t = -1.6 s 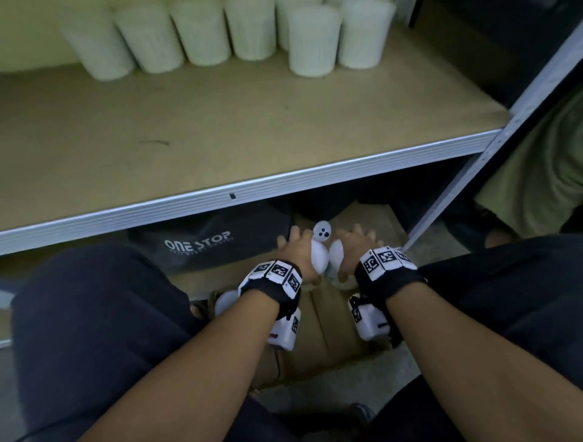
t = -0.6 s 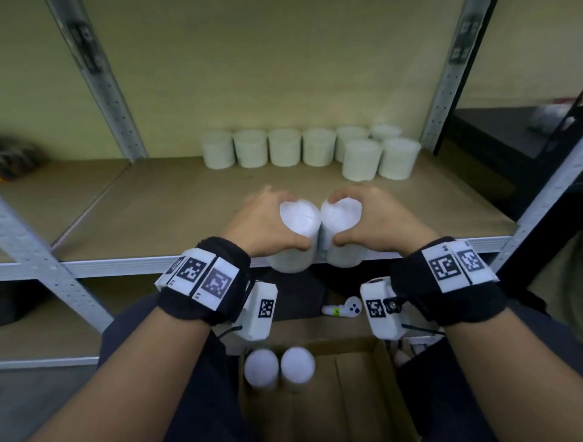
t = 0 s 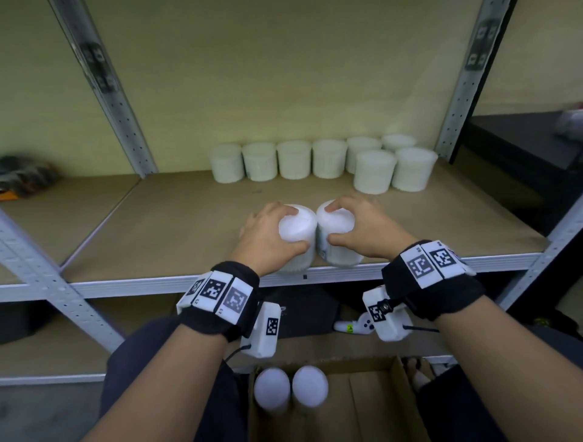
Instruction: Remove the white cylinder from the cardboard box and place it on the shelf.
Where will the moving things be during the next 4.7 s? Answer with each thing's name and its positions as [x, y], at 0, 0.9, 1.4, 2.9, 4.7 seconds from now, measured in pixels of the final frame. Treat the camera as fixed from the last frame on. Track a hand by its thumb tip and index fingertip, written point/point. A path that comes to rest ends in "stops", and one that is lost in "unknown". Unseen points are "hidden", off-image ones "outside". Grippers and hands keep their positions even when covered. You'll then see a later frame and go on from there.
white cylindrical tub: [298, 237] [303, 229] [307, 201] [298, 178] [298, 178]
white cylindrical tub: [337, 234] [337, 224] [337, 200] [335, 177] [335, 177]
white cylindrical tub: [272, 390] [272, 390] [272, 390] [272, 390] [281, 378]
left hand: [310, 243]/[298, 213] [296, 223]/[306, 209] [298, 195]/[307, 185] [299, 231]/[296, 217] [285, 396]/[284, 368]
right hand: [326, 238]/[325, 211] [349, 224]/[337, 212] [346, 194]/[338, 185] [325, 234]/[323, 226] [302, 399]/[299, 378]

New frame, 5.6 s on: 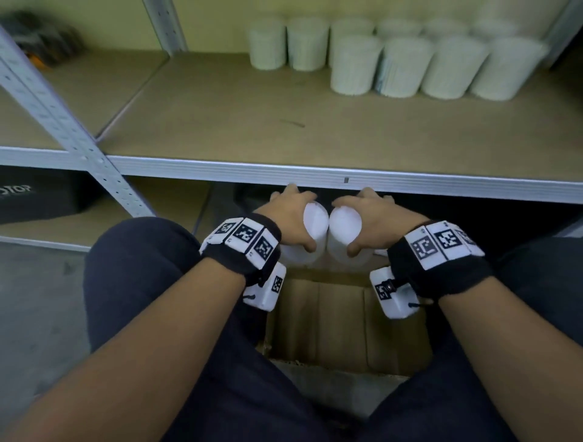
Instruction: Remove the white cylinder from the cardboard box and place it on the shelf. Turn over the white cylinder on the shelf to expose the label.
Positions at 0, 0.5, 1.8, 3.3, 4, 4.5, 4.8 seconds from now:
white cylindrical tub: [310, 232] [294, 161] [291, 127] [267, 63] [255, 61] stops
white cylindrical tub: [347, 233] [353, 158] [334, 125] [300, 55] [313, 53] stops
left hand: [315, 249]/[315, 199] [308, 171]/[305, 113] [286, 118]/[295, 108] [264, 46]/[268, 41] [328, 27]/[324, 14] [465, 28]/[454, 16] [483, 39]/[465, 31]
right hand: [348, 252]/[334, 202] [350, 180]/[337, 116] [341, 124]/[335, 109] [307, 46]/[302, 46] [374, 25]/[374, 15] [504, 21]/[509, 21] [514, 35]/[523, 38]

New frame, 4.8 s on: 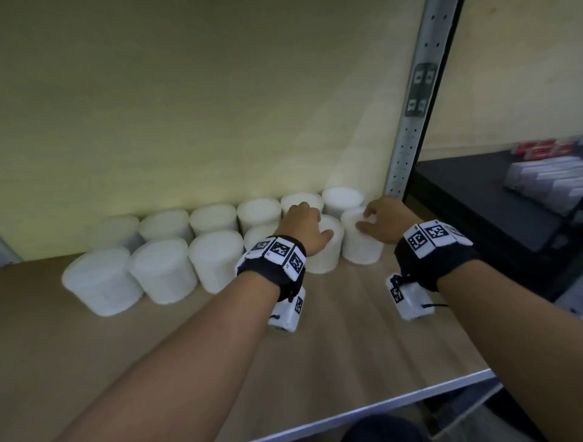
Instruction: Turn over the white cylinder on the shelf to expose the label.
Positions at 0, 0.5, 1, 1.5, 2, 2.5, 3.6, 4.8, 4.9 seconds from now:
right hand: [357, 222]/[366, 216] [357, 222]/[366, 213] [368, 220]/[358, 214] [357, 224]/[365, 211] [351, 224]/[366, 214] [355, 218]/[359, 206] [353, 225]/[368, 213] [359, 226]/[360, 211] [360, 226]/[360, 211]

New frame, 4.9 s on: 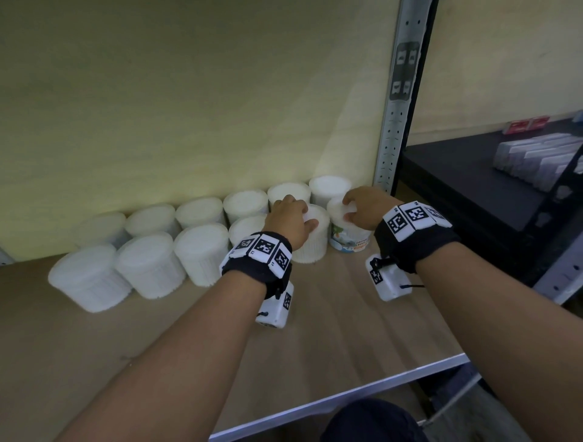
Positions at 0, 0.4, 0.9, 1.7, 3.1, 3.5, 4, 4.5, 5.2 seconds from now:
white cylindrical tub: [313, 236] [310, 237] [312, 236] [311, 236] [311, 236] [320, 259] [347, 310] [358, 330] [346, 334]
white cylindrical tub: [348, 226] [348, 226] [349, 227] [349, 227] [350, 228] [367, 251] [409, 309] [426, 331] [402, 306]
left hand: [316, 219]/[304, 209] [304, 221]/[314, 207] [317, 220]/[304, 208] [318, 222]/[306, 208] [317, 226]/[310, 208] [329, 251]/[322, 230] [364, 305]/[351, 275] [380, 330]/[364, 293] [262, 269]/[258, 248]
right hand: [345, 213]/[346, 198] [344, 213]/[346, 200] [345, 213]/[347, 200] [345, 213]/[347, 201] [346, 216]/[348, 203] [362, 239]/[363, 220] [402, 289]/[397, 262] [419, 308]/[409, 280] [310, 254]/[315, 238]

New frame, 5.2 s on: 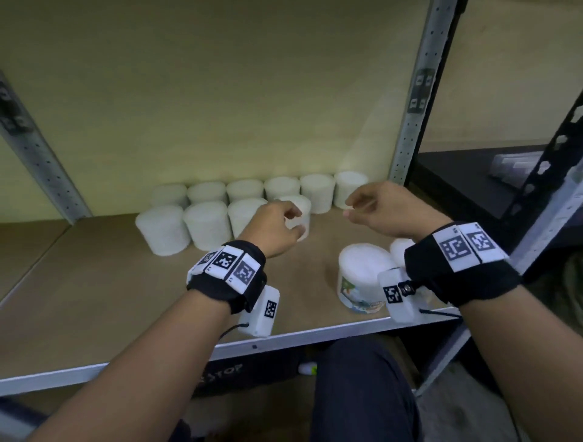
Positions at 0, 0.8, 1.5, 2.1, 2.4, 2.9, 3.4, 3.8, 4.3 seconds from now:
white cylindrical tub: [243, 215] [254, 223] stops
white cylindrical tub: [298, 214] [287, 220] stops
left hand: [305, 224]/[300, 212] [257, 209]/[249, 200] [257, 210]/[251, 200] [257, 209]/[251, 200] [257, 209]/[251, 199] [257, 209]/[251, 200] [257, 209]/[251, 199] [256, 210]/[252, 201] [239, 210]/[259, 201]
right hand: [342, 212]/[345, 205] [271, 210]/[290, 200] [284, 209]/[282, 192] [299, 207]/[282, 197] [279, 206]/[293, 195] [297, 209]/[284, 196] [280, 208]/[294, 197] [289, 212]/[286, 192] [289, 212]/[286, 193]

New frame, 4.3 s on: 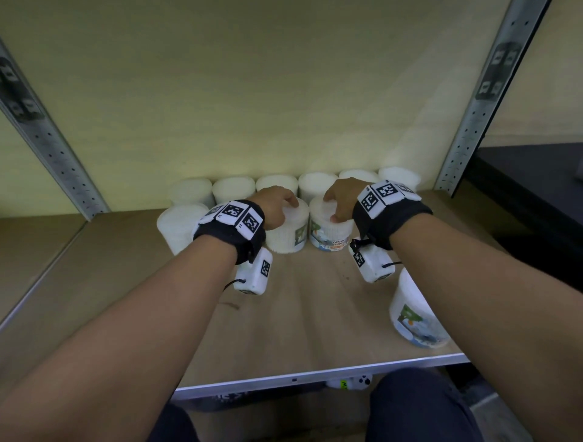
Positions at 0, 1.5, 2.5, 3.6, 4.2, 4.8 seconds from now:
white cylindrical tub: [289, 228] [291, 228] [289, 229] [286, 271] [298, 327] [303, 330]
white cylindrical tub: [330, 225] [330, 224] [330, 225] [336, 269] [359, 324] [368, 326]
left hand: [274, 214]/[295, 203] [302, 215]/[287, 198] [298, 214]/[288, 199] [298, 260]/[288, 238] [315, 313]/[301, 285] [323, 320]/[310, 289]
right hand: [331, 216]/[326, 194] [331, 214]/[327, 192] [331, 216]/[327, 193] [337, 261]/[330, 229] [362, 314]/[349, 271] [371, 320]/[355, 278]

